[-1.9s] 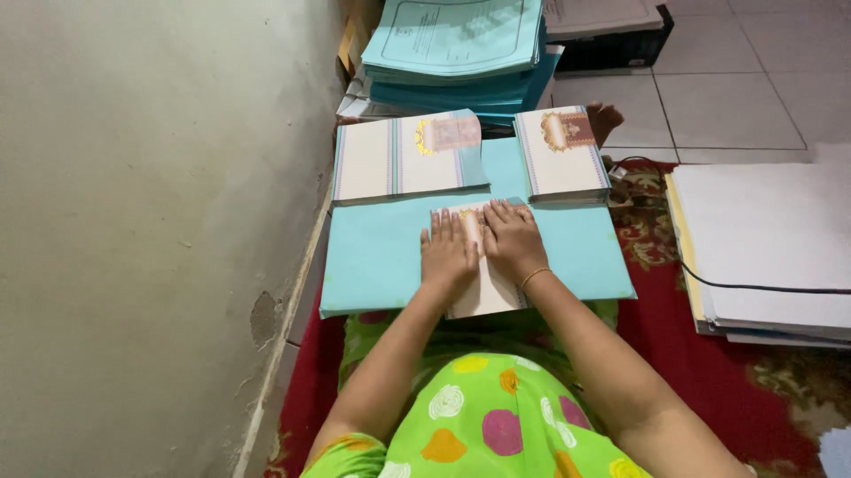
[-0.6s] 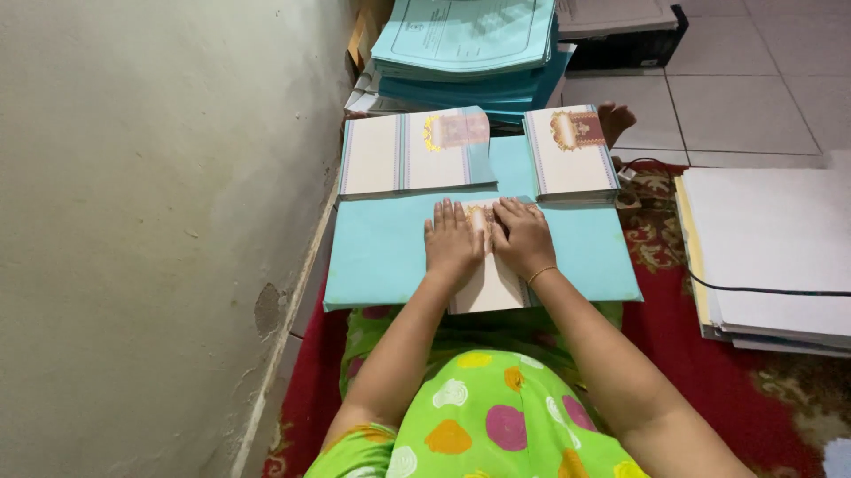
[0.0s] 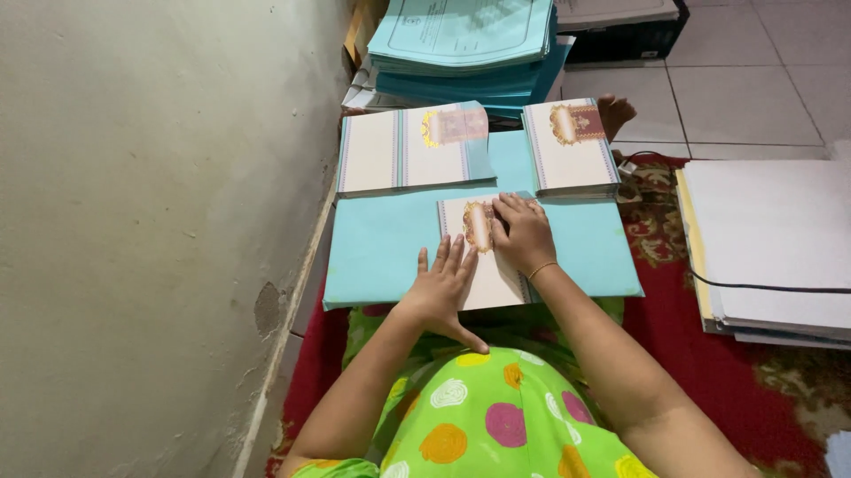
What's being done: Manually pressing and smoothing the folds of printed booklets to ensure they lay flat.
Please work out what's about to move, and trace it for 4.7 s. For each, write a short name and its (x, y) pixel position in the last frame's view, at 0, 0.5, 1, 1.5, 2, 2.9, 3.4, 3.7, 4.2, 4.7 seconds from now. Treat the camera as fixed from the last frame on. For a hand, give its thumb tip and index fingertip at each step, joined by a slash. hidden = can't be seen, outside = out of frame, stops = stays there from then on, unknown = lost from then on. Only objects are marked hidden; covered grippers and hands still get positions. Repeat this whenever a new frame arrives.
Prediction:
left hand: (491, 356)/(474, 247) (499, 344)/(476, 245) (505, 282)/(484, 241) (497, 270)/(479, 236) (481, 230)/(457, 204) (490, 245)/(473, 218) (520, 318)/(499, 250) (505, 288)/(506, 247) (493, 280)/(455, 239) (500, 297)/(480, 262)
right hand: (493, 221)/(492, 201) (492, 221)/(491, 201) (491, 221)/(491, 200) (492, 221)/(491, 200) (491, 221)/(490, 201) (492, 222)/(492, 202) (501, 211)/(499, 195) (588, 188)/(557, 171) (478, 244)/(481, 218) (480, 242)/(473, 220)

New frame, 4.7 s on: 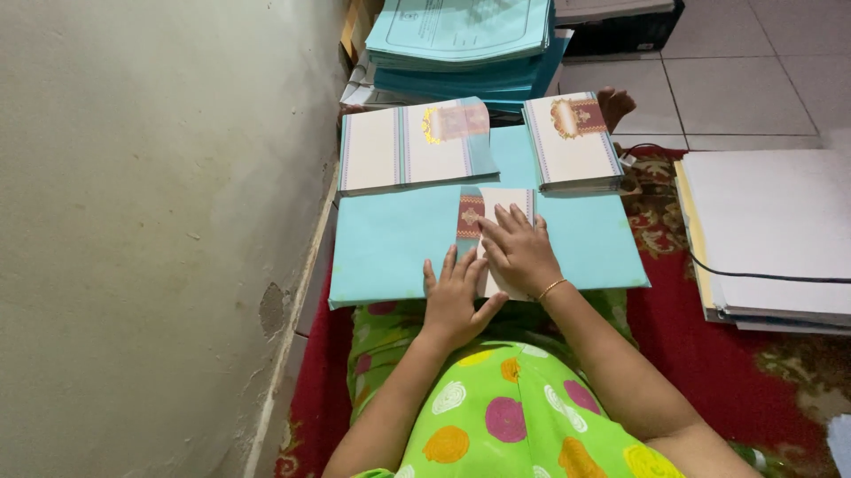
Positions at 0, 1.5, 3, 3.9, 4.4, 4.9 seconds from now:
left hand: (508, 297)/(486, 262) (509, 268)/(470, 226) (494, 226)/(460, 198) (523, 313)/(476, 256) (518, 262)/(479, 225) (498, 255)/(475, 224)
right hand: (486, 242)/(478, 219) (482, 249)/(474, 227) (485, 251)/(478, 231) (484, 249)/(475, 230) (486, 251)/(483, 220) (510, 289)/(522, 255)

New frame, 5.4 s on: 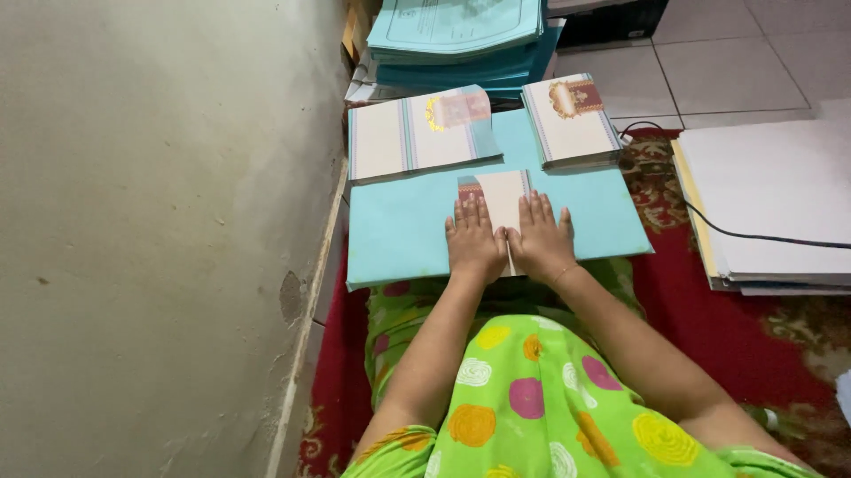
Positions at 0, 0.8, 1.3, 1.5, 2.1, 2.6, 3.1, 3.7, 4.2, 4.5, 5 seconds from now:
folded cream booklet with maroon and gold ornament: (496, 223) (496, 223) (497, 222) (495, 223) (495, 223) (498, 222) (497, 222) (501, 225) (479, 232) (482, 230) (485, 229)
left hand: (502, 230)/(481, 201) (501, 229)/(479, 201) (501, 229)/(479, 201) (500, 229)/(479, 201) (500, 228)/(479, 201) (501, 228)/(480, 201) (503, 226)/(480, 199) (500, 212)/(468, 226) (483, 243)/(461, 206) (466, 225)/(432, 205) (470, 226)/(435, 206)
right hand: (509, 226)/(520, 199) (511, 246)/(523, 217) (510, 240)/(523, 211) (505, 228)/(520, 200) (507, 231)/(522, 203) (514, 247)/(527, 219) (509, 236)/(518, 206) (528, 276)/(506, 261) (493, 208)/(486, 184) (493, 212)/(514, 190) (490, 216)/(511, 189)

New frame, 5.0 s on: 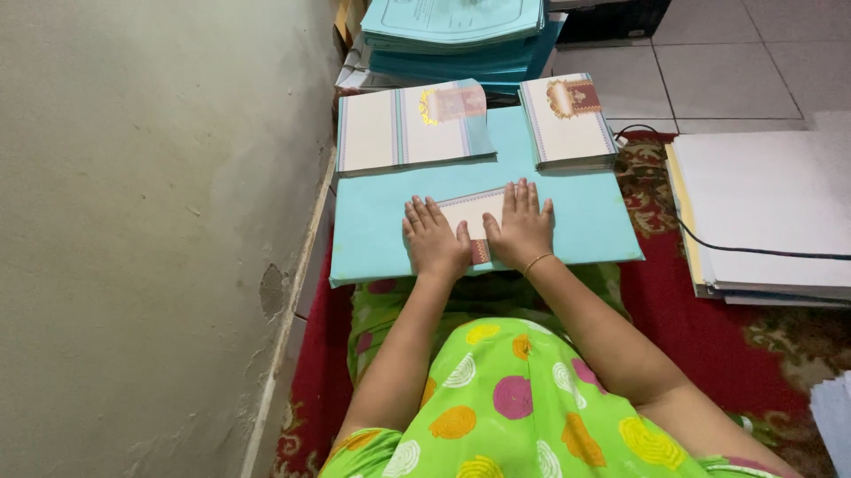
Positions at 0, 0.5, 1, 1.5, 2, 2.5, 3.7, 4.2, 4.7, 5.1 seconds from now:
left hand: (464, 223)/(428, 201) (475, 230)/(453, 200) (476, 234)/(468, 205) (471, 228)/(454, 201) (467, 225)/(431, 202) (459, 228)/(420, 198) (459, 212)/(450, 183) (484, 229)/(458, 200) stops
right hand: (485, 214)/(507, 186) (477, 224)/(484, 195) (474, 229)/(472, 201) (476, 225)/(478, 199) (481, 217)/(505, 190) (521, 217)/(534, 189) (507, 199)/(504, 183) (477, 235)/(483, 208) (486, 245)/(482, 217) (482, 255)/(485, 219)

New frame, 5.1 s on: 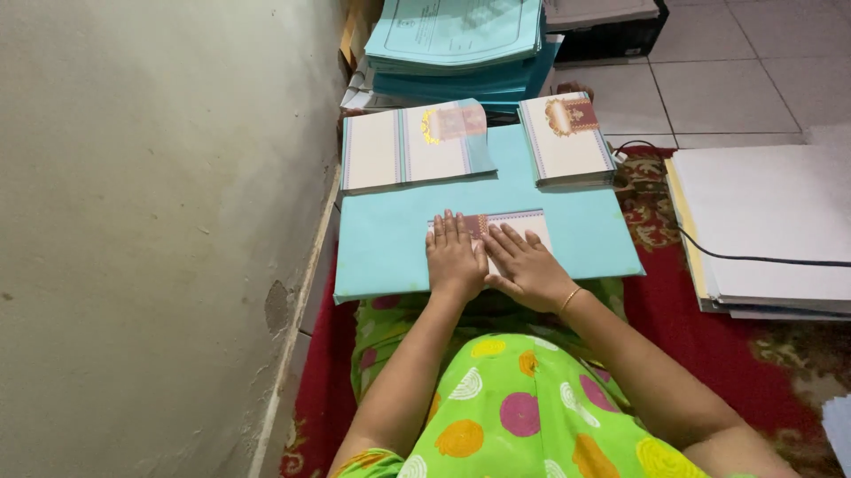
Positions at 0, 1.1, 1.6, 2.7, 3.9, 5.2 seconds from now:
left hand: (483, 245)/(460, 216) (482, 246)/(460, 217) (511, 276)/(503, 236) (473, 233)/(449, 206) (496, 244)/(486, 215) (491, 244)/(475, 217)
right hand: (482, 272)/(485, 236) (482, 245)/(503, 214) (504, 232)/(506, 206) (505, 232)/(506, 207) (506, 231)/(506, 207) (501, 237)/(504, 213)

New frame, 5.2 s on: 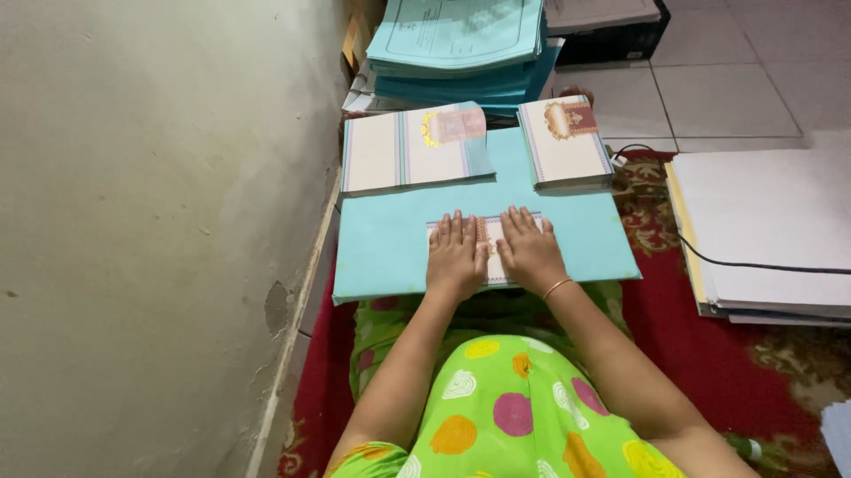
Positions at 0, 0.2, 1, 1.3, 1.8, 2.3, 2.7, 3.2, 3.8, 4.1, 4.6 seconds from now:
left hand: (486, 246)/(471, 219) (482, 246)/(470, 217) (480, 243)/(471, 216) (481, 246)/(471, 218) (483, 240)/(471, 217) (483, 240)/(470, 218) (464, 245)/(456, 215) (475, 231)/(462, 204) (490, 240)/(471, 211) (466, 230)/(448, 204) (471, 233)/(455, 209)
right hand: (497, 239)/(499, 215) (485, 263)/(481, 235) (491, 256)/(486, 231) (483, 265)/(477, 237) (487, 254)/(484, 228) (502, 234)/(508, 206) stops

